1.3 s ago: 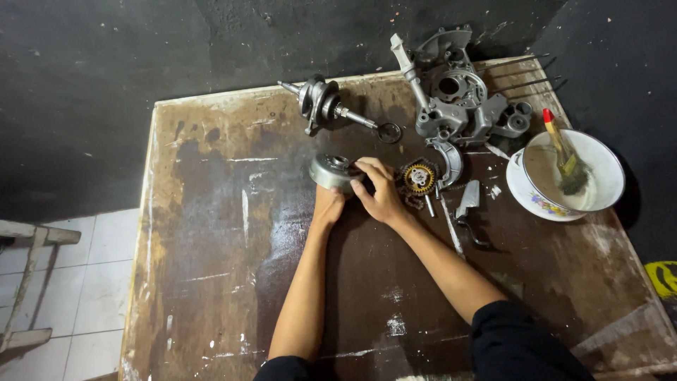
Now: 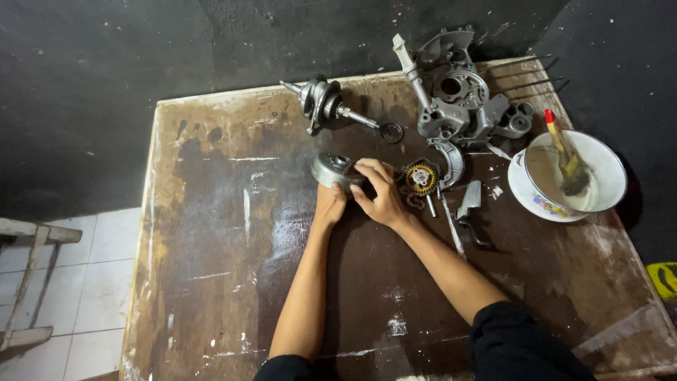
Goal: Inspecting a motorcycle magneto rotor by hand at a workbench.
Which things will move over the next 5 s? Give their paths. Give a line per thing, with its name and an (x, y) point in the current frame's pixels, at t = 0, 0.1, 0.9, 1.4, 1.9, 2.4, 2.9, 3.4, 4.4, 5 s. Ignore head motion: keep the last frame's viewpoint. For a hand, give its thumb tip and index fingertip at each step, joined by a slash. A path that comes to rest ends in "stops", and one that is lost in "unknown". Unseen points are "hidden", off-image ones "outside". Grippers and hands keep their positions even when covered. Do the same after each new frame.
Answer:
left hand: (332, 185)/(351, 167) (333, 185)/(350, 165) (326, 183)/(345, 166) (320, 182)/(343, 167) (356, 184)/(355, 172) (333, 182)/(350, 173) (326, 185)/(351, 175) (323, 182)/(339, 177) (322, 174)/(346, 178) (309, 173)/(343, 169)

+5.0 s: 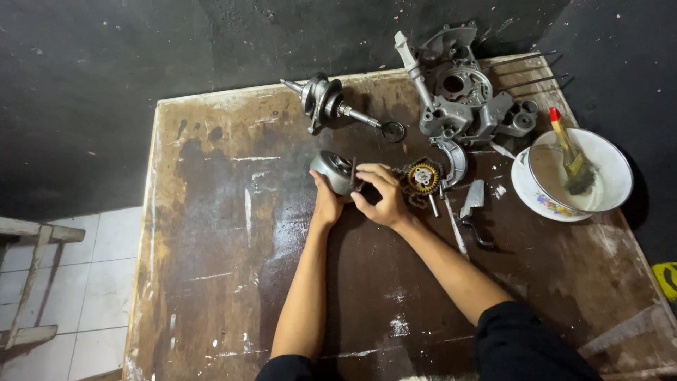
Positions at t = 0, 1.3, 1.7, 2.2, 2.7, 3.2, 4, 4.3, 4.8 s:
left hand: (310, 172)/(345, 167) (325, 178)/(352, 176) (312, 175)/(344, 168) (310, 175)/(340, 167) (308, 176)/(333, 169) (336, 180)/(344, 169) (322, 181)/(345, 171) stops

